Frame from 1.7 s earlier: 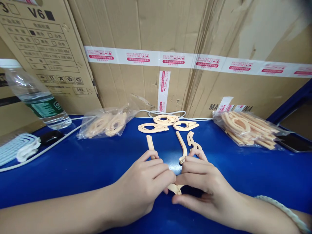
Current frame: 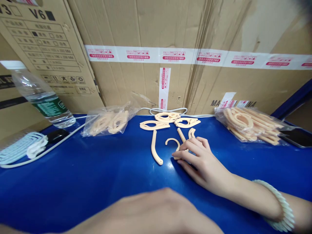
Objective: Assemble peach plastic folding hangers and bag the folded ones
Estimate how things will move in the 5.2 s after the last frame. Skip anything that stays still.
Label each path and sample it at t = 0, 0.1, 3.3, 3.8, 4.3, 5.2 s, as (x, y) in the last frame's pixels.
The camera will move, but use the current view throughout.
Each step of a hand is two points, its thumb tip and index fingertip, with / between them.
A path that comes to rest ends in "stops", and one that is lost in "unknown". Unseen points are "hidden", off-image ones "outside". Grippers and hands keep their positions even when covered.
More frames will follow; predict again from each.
peach plastic hanger hook: (174, 142) (174, 142) (169, 139) stops
peach folding hanger: (154, 125) (154, 125) (156, 125) (154, 117) (167, 155) (168, 154)

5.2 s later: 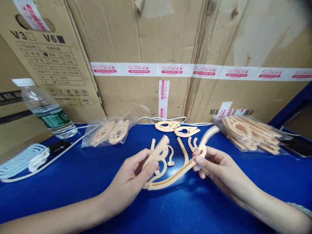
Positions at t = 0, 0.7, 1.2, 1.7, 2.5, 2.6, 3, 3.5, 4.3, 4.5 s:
peach folding hanger: (168, 168) (161, 214) (162, 216) (152, 196) (164, 191) (165, 190) (168, 182) (165, 178) (160, 172) (160, 172)
small peach hanger end clip: (206, 140) (208, 194) (216, 212) (210, 139) (200, 151) stops
curved peach hanger arm: hidden hidden hidden hidden hidden hidden hidden (205, 172) (189, 147) (185, 148)
peach plastic hanger hook: hidden hidden hidden hidden hidden hidden hidden (174, 171) (169, 166) (169, 166)
left hand: (159, 162)/(160, 167) (175, 191)/(173, 211) (174, 187)/(172, 208) (172, 171)/(172, 168) (160, 156)/(169, 155) (160, 154)/(171, 160) (173, 178)/(177, 172) (166, 170)/(171, 186) (163, 160)/(161, 171) (162, 159)/(162, 170)
right hand: (194, 157)/(194, 157) (192, 190)/(179, 196) (197, 204)/(179, 200) (209, 146)/(203, 136) (183, 224)/(171, 222) (185, 216)/(173, 215) (189, 209)/(178, 210) (192, 187)/(190, 197) (200, 162)/(187, 166) (196, 164)/(184, 164)

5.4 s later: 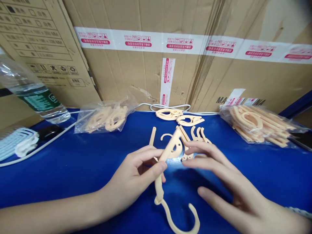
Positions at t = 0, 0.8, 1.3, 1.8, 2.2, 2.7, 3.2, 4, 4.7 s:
peach folding hanger: (163, 172) (175, 173) (175, 179) (147, 172) (158, 177) (165, 175) (165, 180) (141, 147) (148, 142)
small peach hanger end clip: hidden (210, 204) (207, 205) (227, 136) (208, 141) (210, 142) (210, 142) hidden hidden
peach plastic hanger hook: (183, 224) hidden hidden (156, 181) (174, 178) (179, 158) (196, 171) (189, 157) (170, 143)
left hand: (168, 162)/(173, 166) (169, 171)/(176, 160) (166, 177)/(167, 175) (162, 149)/(164, 156) (164, 150)/(163, 148) (166, 155)/(160, 148) (180, 202)/(176, 200) (152, 159)/(156, 159) (157, 168)/(158, 159)
right hand: (203, 186)/(185, 169) (186, 176)/(185, 188) (183, 183)/(188, 202) (223, 136)/(218, 138) (213, 139)/(201, 142) (193, 201)/(179, 187) (188, 215)/(189, 204) (192, 161)/(189, 160) (181, 156)/(171, 150)

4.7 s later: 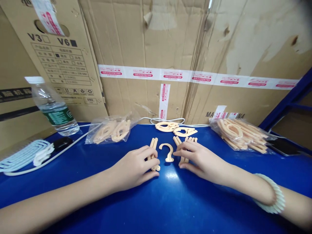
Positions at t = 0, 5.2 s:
peach folding hanger: (151, 150) (154, 145)
peach folding hanger: (185, 132) (178, 122)
right hand: (179, 161)/(170, 156) (179, 128)/(178, 115)

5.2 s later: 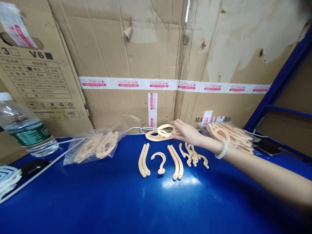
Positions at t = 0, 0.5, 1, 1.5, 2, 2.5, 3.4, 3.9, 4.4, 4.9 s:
peach folding hanger: (168, 131) (163, 161) (164, 175) (158, 161) (158, 184) (146, 213) (140, 207) (147, 198) (157, 193) (160, 190)
small peach hanger end clip: hidden hidden hidden hidden (184, 154) (183, 175) (193, 140) (194, 149) (194, 161) (194, 161)
right hand: (169, 137)/(167, 124) (171, 160)/(160, 150) (168, 170)/(161, 155) (172, 164)/(175, 164) (172, 167)/(179, 163) (172, 184)/(169, 191) (194, 149)/(190, 143) (192, 151)/(189, 140) (174, 220)/(166, 218) (177, 201)/(173, 206)

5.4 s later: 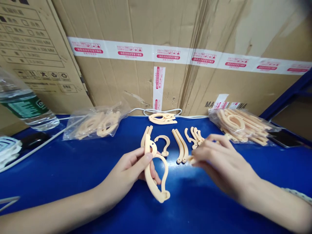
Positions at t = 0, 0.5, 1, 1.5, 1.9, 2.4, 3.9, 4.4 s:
peach folding hanger: (155, 170) (155, 167) (156, 168) (155, 167) (157, 170) (159, 178) (145, 196) (149, 190)
curved peach hanger arm: (207, 150) (187, 142) (188, 144) (186, 143) stops
small peach hanger end clip: hidden hidden hidden hidden hidden (176, 177) (185, 171) (199, 136)
left hand: (157, 151)/(159, 158) (156, 151)/(158, 159) (159, 152)/(160, 160) (157, 150)/(161, 159) (163, 171)/(167, 161) (162, 168)/(164, 151) (162, 168)/(158, 182) (159, 150)/(152, 158)
right hand: (201, 159)/(193, 166) (199, 148)/(188, 153) (197, 154)/(195, 163) (198, 160)/(185, 165) (186, 196)/(168, 189) (189, 172)/(175, 153) (181, 177)/(184, 192) (201, 136)/(194, 140)

